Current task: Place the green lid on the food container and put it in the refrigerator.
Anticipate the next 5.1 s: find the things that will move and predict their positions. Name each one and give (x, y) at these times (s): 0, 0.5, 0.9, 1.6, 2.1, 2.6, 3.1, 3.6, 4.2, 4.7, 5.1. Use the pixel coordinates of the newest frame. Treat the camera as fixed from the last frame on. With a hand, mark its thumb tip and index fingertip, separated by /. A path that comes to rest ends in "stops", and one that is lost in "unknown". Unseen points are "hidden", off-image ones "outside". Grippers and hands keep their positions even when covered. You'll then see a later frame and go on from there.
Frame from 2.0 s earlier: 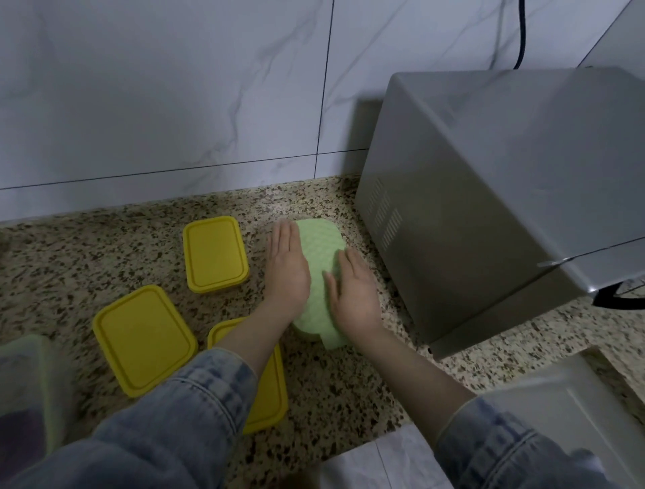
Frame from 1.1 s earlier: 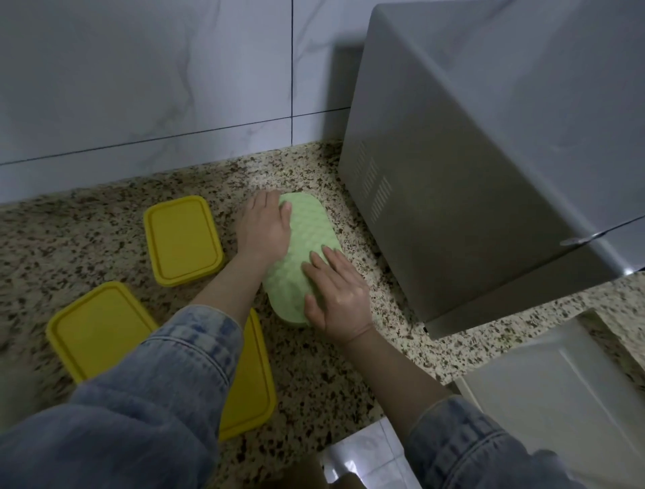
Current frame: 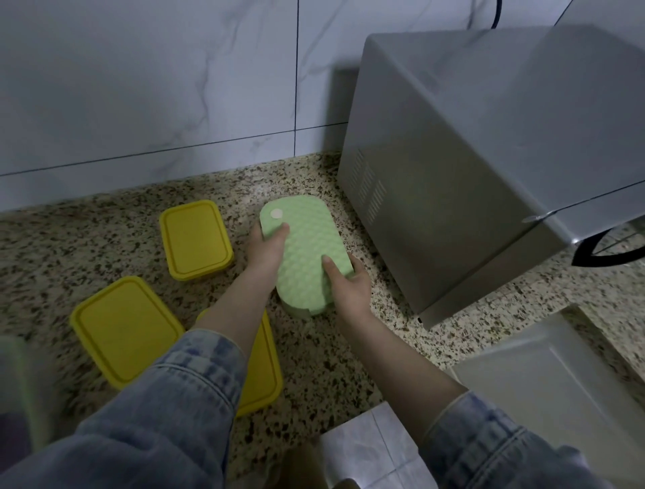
green-lidded food container: (305, 253) (304, 218) (287, 154) (335, 6) outside hidden hidden hidden hidden hidden hidden
left hand: (287, 223)/(273, 217) (282, 189)/(258, 183) (247, 105)/(273, 120) outside outside unknown
right hand: (323, 257)/(343, 254) (329, 218)/(347, 211) (341, 151)/(338, 142) outside unknown

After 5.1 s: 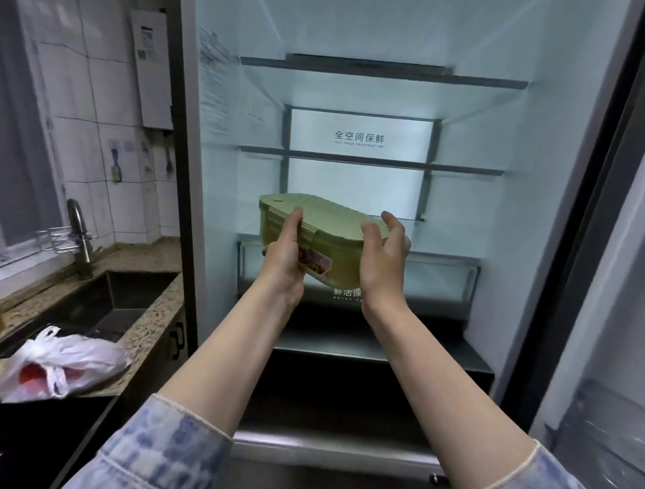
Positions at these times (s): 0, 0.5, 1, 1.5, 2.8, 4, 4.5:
green-lidded food container: (324, 237) (304, 221) (293, 209) (288, 200) (285, 193) hidden hidden
left hand: (303, 208)/(310, 219) (281, 194)/(288, 208) (270, 192)/(264, 197) (273, 186)/(266, 190) (281, 201)/(285, 196) unknown
right hand: (369, 222)/(380, 211) (320, 209)/(339, 196) (289, 204)/(329, 201) (296, 207)/(298, 207) (303, 202)/(299, 198) unknown

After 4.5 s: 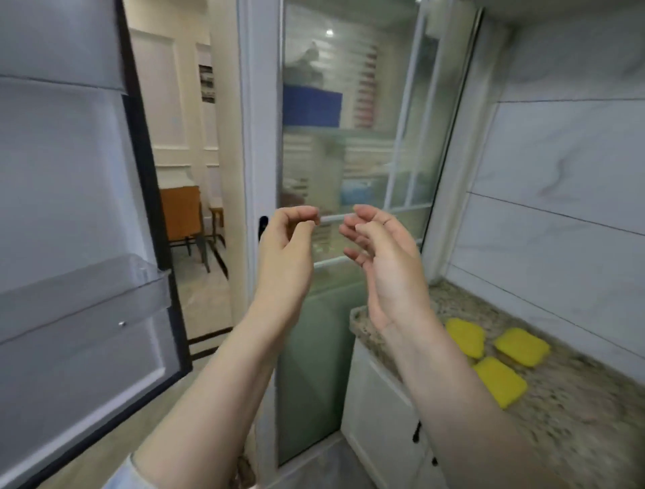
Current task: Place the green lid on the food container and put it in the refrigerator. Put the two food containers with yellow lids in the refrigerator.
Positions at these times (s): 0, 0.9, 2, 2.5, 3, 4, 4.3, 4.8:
yellow-lidded food container: (465, 338) (465, 338) (462, 339) (467, 339) (494, 318) outside outside hidden
yellow-lidded food container: (499, 381) (499, 381) (489, 373) (487, 368) (530, 341) outside outside hidden
left hand: (309, 222)/(318, 209) (428, 247)/(435, 245) (470, 344)/(440, 324) (470, 337)/(450, 329) (489, 308)/(480, 304) outside outside unknown
right hand: (352, 224)/(351, 208) (468, 250)/(467, 245) (490, 370)/(532, 399) (497, 371)/(522, 398) (562, 352)/(569, 375) outside outside unknown

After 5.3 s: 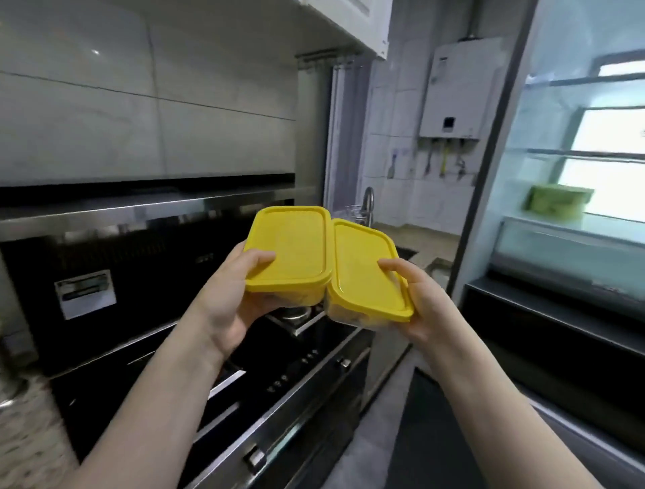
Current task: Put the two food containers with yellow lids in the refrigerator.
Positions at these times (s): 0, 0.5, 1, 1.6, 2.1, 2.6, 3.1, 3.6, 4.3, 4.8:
yellow-lidded food container: (289, 253) (530, 255) (620, 211) (613, 207) (640, 220) outside (635, 206) (628, 204) (629, 197) (629, 197)
yellow-lidded food container: (368, 274) (605, 293) outside outside outside outside (639, 194) (630, 192) (629, 186) (629, 186)
left hand: (272, 251)/(280, 242) (506, 255)/(511, 259) (586, 211)/(595, 214) (592, 203)/(596, 207) (609, 193)/(612, 208) (642, 220)/(637, 174) (606, 204)/(620, 183) (603, 209)/(614, 176) (635, 196)/(637, 189) outside
right hand: (373, 263)/(367, 264) (620, 285)/(599, 287) outside outside outside outside (630, 215)/outside (626, 212)/outside outside outside

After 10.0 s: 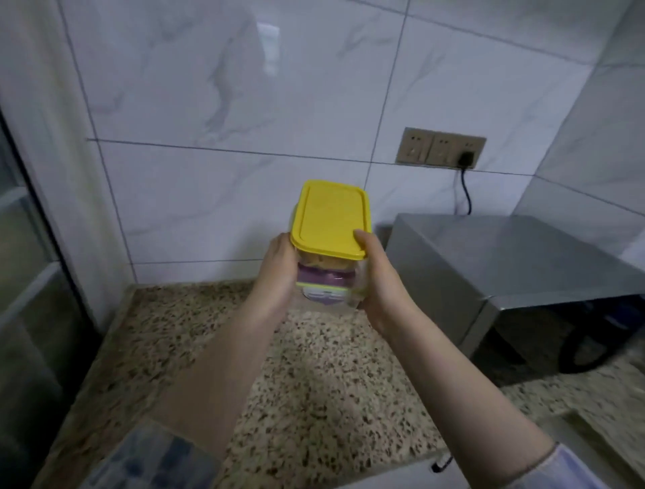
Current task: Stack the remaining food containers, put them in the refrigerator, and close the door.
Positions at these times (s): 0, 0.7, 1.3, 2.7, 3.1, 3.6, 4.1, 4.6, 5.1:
yellow-lidded food container: (332, 224) outside hidden hidden hidden hidden hidden hidden hidden
clear container with red onion: (328, 285) outside hidden hidden hidden hidden hidden hidden hidden
left hand: (290, 234)/(301, 240) outside unknown
right hand: (353, 233)/(337, 240) outside unknown

